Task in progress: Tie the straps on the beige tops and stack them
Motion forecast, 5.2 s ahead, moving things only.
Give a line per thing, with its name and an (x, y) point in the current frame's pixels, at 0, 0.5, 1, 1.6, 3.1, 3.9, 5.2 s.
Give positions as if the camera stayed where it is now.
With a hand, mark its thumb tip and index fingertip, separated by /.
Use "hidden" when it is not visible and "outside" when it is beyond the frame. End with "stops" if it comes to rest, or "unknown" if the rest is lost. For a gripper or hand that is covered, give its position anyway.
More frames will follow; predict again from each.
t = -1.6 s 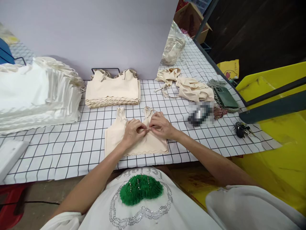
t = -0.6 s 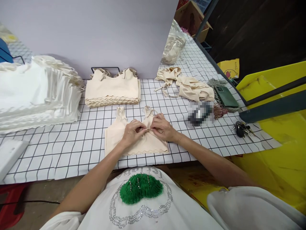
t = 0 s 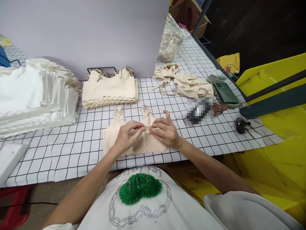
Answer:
beige scalloped camisole top: (137, 141) (137, 140) (137, 138) (136, 137) (135, 140) (136, 139) (135, 135)
left hand: (145, 128)/(146, 128) (150, 128)/(147, 127) (145, 128)/(144, 126) (147, 134)/(147, 134) (152, 130)/(146, 134) (153, 135)/(148, 140) (126, 137)/(127, 125)
right hand: (150, 130)/(148, 133) (148, 130)/(145, 126) (151, 128)/(152, 131) (153, 134)/(152, 137) (147, 136)/(151, 138) (149, 133)/(150, 135) (156, 120)/(160, 122)

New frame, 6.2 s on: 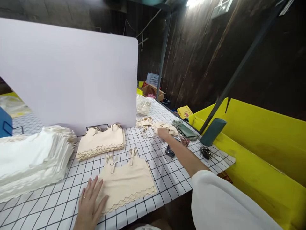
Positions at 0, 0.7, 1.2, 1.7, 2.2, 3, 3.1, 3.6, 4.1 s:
beige scalloped camisole top: (163, 129) (137, 147) (121, 143) (123, 152) (119, 147) (106, 162) (106, 155) (106, 156) (115, 151)
left hand: (102, 195)/(103, 178) (125, 137)/(122, 125) (114, 129)/(114, 138) (113, 129)/(119, 135) (100, 132)/(99, 138) (111, 145)/(106, 143) (108, 147)/(105, 145) (96, 159)/(101, 155) (103, 152)/(100, 151)
right hand: (153, 133)/(154, 130) (127, 118)/(128, 121) (131, 128)/(130, 138) (115, 134)/(120, 136) (141, 130)/(144, 131) (115, 139)/(113, 135) (114, 136)/(117, 133) (124, 137)/(127, 131) (129, 130)/(132, 129)

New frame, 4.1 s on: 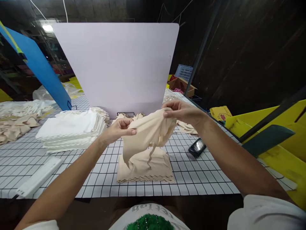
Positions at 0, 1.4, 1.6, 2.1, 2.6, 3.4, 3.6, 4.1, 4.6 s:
beige scalloped camisole top: (147, 132) (145, 162) (145, 162) (142, 165) (143, 162) (143, 165) (143, 166) (143, 165) (142, 164)
left hand: (137, 131)/(133, 130) (121, 170)/(127, 172) (120, 163)/(125, 163) (131, 136)/(128, 138) (132, 139)/(133, 141) (133, 151)/(130, 153) (134, 153)/(131, 158) (135, 151)/(130, 155) (130, 144)/(129, 147)
right hand: (162, 115)/(163, 116) (167, 169)/(166, 168) (165, 172)/(163, 169) (145, 155)/(144, 155) (129, 132)/(132, 135) (139, 156)/(137, 157) (134, 159)/(135, 160) (128, 160)/(130, 160) (131, 160)/(136, 162)

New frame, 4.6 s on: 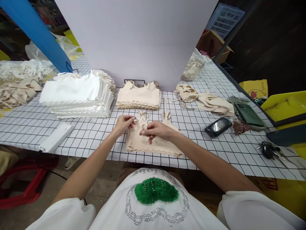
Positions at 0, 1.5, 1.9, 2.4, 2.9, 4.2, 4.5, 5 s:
left hand: (140, 118)/(137, 120) (150, 131)/(148, 130) stops
right hand: (141, 136)/(146, 137) (153, 125)/(152, 127) (151, 127)/(150, 130) (151, 127)/(150, 130) (150, 127)/(150, 131) (150, 127)/(150, 130) (152, 128)/(151, 132) (152, 129)/(152, 134)

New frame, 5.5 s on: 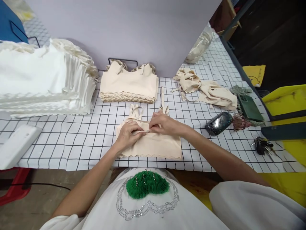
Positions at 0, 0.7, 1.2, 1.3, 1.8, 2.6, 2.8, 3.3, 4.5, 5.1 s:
beige scalloped camisole top: (149, 141) (151, 139) (148, 139) (147, 140) (145, 138) (155, 141) (159, 145) (163, 148) (162, 140) (153, 139)
left hand: (145, 131)/(143, 133) (127, 147)/(134, 139) (143, 121)/(141, 123) (144, 120)/(142, 123) (141, 112)/(139, 115) (168, 102)/(164, 107) (174, 103)/(169, 105) (177, 123)/(173, 123) (175, 125)/(171, 128) (166, 132)/(165, 134)
right hand: (149, 128)/(151, 131) (162, 133)/(157, 123) (159, 151)/(155, 134) (158, 154)/(153, 138) (160, 153)/(155, 139) (163, 103)/(163, 106) (167, 116)/(165, 120) (174, 120)/(172, 119) (177, 125)/(175, 126) (169, 128)/(169, 132)

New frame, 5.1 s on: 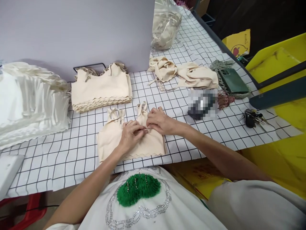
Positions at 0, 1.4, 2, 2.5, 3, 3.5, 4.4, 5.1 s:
beige scalloped camisole top: (133, 140) (132, 141) (127, 142) (127, 143) (127, 141) (127, 142) (127, 143) (129, 141)
left hand: (146, 130)/(146, 131) (146, 131)/(141, 134) (132, 148)/(129, 131) (112, 125)/(115, 121) (107, 113)/(107, 112) (109, 119)/(109, 113) (106, 114)/(105, 112) (111, 137)/(109, 136)
right hand: (149, 125)/(150, 129) (139, 113)/(142, 115) (142, 140)/(135, 123) (138, 152)/(132, 131) (137, 152)/(131, 134) (137, 152)/(131, 135) (108, 118)/(106, 109) (151, 123)/(147, 121)

